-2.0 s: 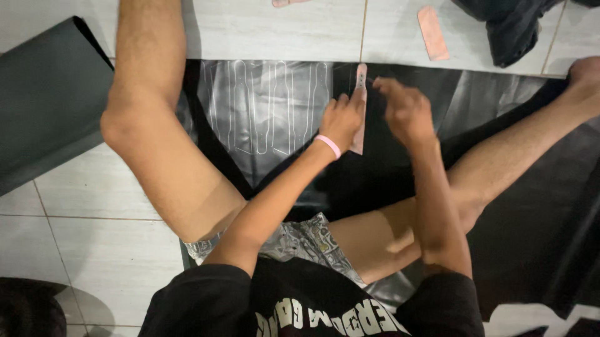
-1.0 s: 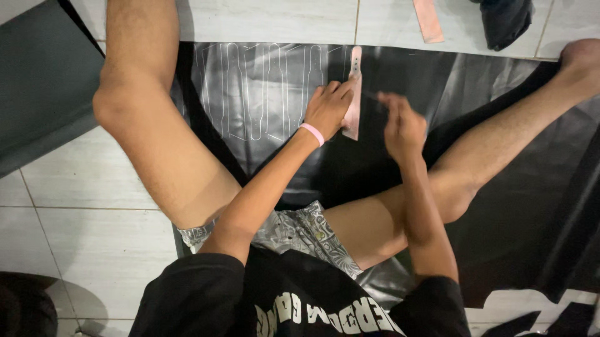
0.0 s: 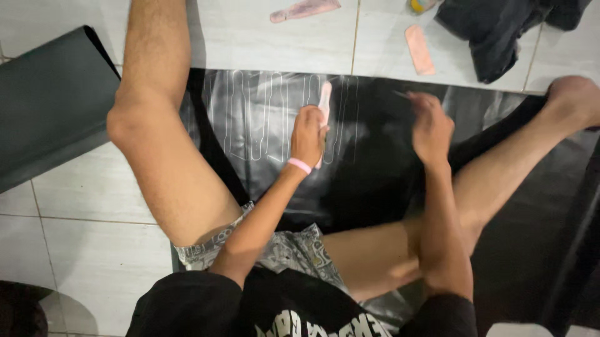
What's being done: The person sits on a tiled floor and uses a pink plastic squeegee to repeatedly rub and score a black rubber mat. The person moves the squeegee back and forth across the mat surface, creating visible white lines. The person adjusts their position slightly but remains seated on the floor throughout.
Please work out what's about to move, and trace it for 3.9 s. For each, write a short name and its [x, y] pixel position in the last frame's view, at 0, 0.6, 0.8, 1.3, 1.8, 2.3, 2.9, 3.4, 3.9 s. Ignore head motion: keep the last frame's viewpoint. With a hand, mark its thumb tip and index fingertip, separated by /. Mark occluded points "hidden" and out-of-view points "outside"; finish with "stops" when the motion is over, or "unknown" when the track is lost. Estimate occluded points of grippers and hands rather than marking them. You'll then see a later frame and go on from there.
pink plastic strap-shaped template (squeegee): [322, 122] [369, 118] [364, 121] [363, 121] [364, 121] [365, 121] [366, 124] stops
thin silver marking pen: [406, 95] [423, 149] [422, 147] [423, 149] [424, 150] [424, 150] [388, 131] [386, 130] [408, 106]
left hand: [328, 129]/[323, 116] [359, 142]/[362, 128] [355, 152]/[357, 111] [356, 156]/[358, 112] [356, 156]/[359, 115] [357, 159]/[359, 117] [358, 154]/[380, 134] [373, 152]/[371, 144] [370, 156]/[371, 148]
right hand: [425, 100]/[414, 98] [374, 151]/[386, 122] [367, 159]/[374, 126] [361, 165]/[372, 127] [363, 166]/[373, 128] [365, 166]/[377, 128] [392, 130]/[395, 109] [390, 134]/[392, 130] [411, 111]/[406, 107]

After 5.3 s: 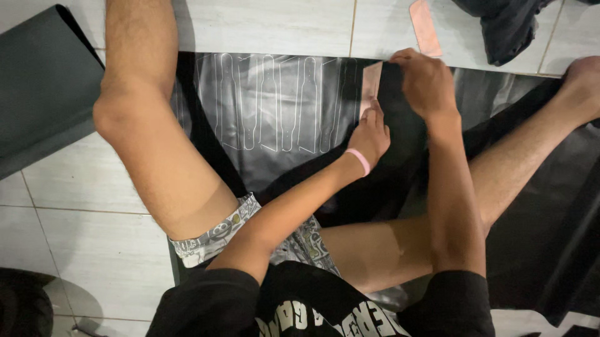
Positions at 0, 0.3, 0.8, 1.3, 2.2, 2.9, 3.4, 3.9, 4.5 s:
pink plastic strap-shaped template (squeegee): [367, 105] [365, 107] [365, 105] [364, 105] [337, 105] [382, 109] [379, 103] stops
thin silver marking pen: [392, 62] [390, 77] [363, 155] [370, 145] [440, 99] [435, 149] stops
left hand: [377, 132]/[375, 118] [361, 133]/[365, 109] [353, 141]/[361, 107] [352, 140]/[353, 123] [338, 111]/[335, 96] [353, 123]/[351, 103] [367, 138]/[374, 100] stops
right hand: [402, 62]/[392, 61] [403, 89]/[391, 79] [377, 162]/[366, 155] [381, 150]/[374, 144] [457, 102]/[445, 100] [379, 153]/[393, 122] [373, 152]/[388, 121] stops

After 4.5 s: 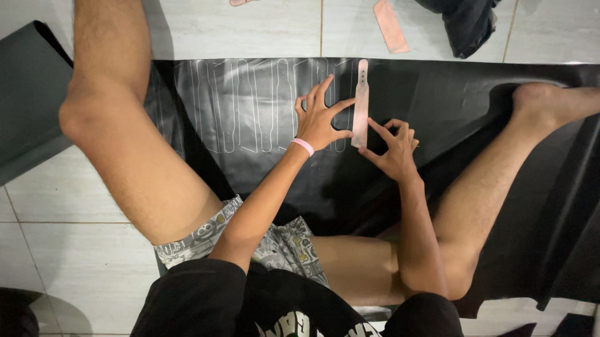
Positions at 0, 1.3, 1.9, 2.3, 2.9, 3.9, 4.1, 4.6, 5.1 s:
pink plastic strap-shaped template (squeegee): [361, 104] [364, 107] [362, 107] [362, 109] [362, 107] [365, 106] [366, 106] [321, 107] [260, 138]
thin silver marking pen: [415, 145] [371, 92] [375, 65] [371, 157] [384, 139] [380, 76] [378, 74] [424, 98] hidden
left hand: [352, 140]/[355, 105] [364, 141]/[377, 121] [375, 111]/[367, 99] [351, 138]/[355, 103] [349, 133]/[357, 108] [358, 140]/[373, 115] [358, 140]/[373, 114] [334, 123]/[326, 111] [274, 172]/[278, 155]
right hand: [359, 153]/[370, 123] [381, 98]/[371, 95] [392, 71]/[383, 66] [383, 165]/[375, 158] [400, 144]/[390, 139] [393, 74]/[388, 74] [395, 68]/[388, 69] [443, 95]/[434, 93] [368, 113]/[368, 110]

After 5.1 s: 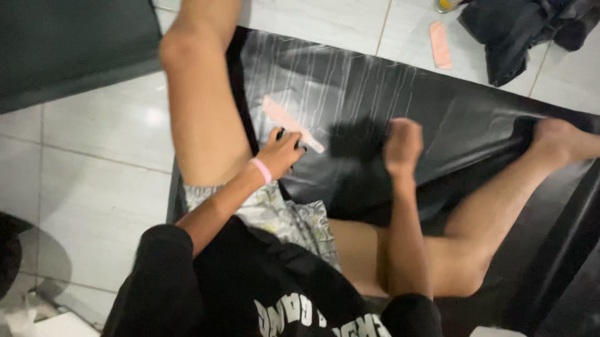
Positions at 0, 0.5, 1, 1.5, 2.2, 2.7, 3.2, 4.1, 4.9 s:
pink plastic strap-shaped template (squeegee): [292, 124] [289, 150] [284, 175] [296, 170] [241, 148] [243, 146] [247, 146] [247, 148] [241, 148]
left hand: [296, 160]/[304, 145] [174, 201]/[159, 190] outside outside [130, 170]/[115, 159] [230, 170]/[233, 133] [238, 172]/[244, 134] [238, 175]/[243, 137] [230, 178]/[235, 140]
right hand: [395, 126]/[395, 123] [298, 152]/[287, 139] [300, 166]/[308, 148] [311, 165]/[326, 150] [245, 175]/[252, 145] [243, 183]/[250, 151] [241, 185]/[255, 151] [243, 187]/[254, 154] [241, 188]/[247, 154]

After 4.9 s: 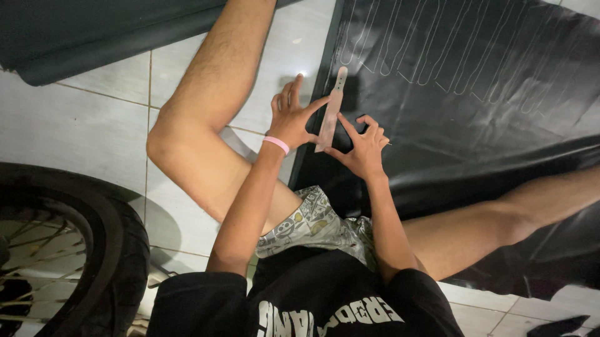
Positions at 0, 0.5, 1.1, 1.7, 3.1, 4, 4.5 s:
thin silver marking pen: [388, 143] hidden hidden [354, 66] [327, 154] [355, 87] [366, 96]
left hand: [315, 142]/[327, 100] [339, 140]/[349, 115] [341, 145]/[347, 117] [351, 108]/[344, 96] [319, 135]/[331, 96] [319, 132]/[333, 103] [320, 138]/[328, 110]
right hand: [327, 152]/[340, 117] [358, 120]/[354, 110] [334, 144]/[325, 141] [366, 69]/[360, 65] [341, 166]/[330, 159] [369, 94]/[363, 89] [381, 101]/[375, 98]

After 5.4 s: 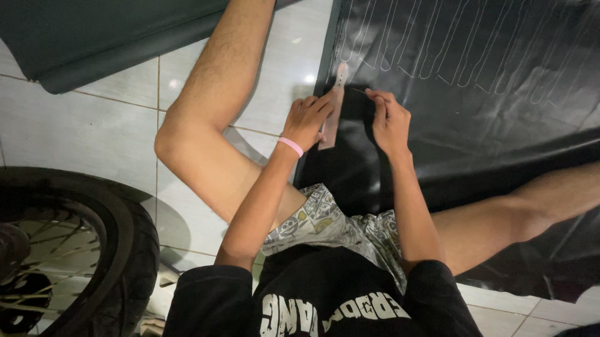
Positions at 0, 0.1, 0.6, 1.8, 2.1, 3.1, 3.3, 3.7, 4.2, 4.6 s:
pink plastic strap-shaped template (squeegee): [334, 107] [334, 107] [334, 106] [335, 105] [335, 106] [362, 115] [357, 111] [352, 105] stops
thin silver marking pen: [364, 92] [361, 91] [348, 86] [350, 76] [351, 73] [407, 157] [406, 149] [404, 141] stops
left hand: [323, 138]/[331, 111] [323, 138]/[330, 112] [322, 140]/[334, 105] [325, 137]/[344, 111] [326, 137]/[341, 112] [336, 119]/[340, 103] [335, 125]/[337, 96] [337, 134]/[345, 98] [336, 135]/[345, 99] [337, 140]/[344, 99]
right hand: [378, 95]/[372, 92] [375, 94]/[371, 90] [361, 88]/[354, 84] [360, 74]/[355, 71] [364, 74]/[359, 72] [352, 158]/[372, 125] [346, 155]/[366, 117] [344, 150]/[360, 113] stops

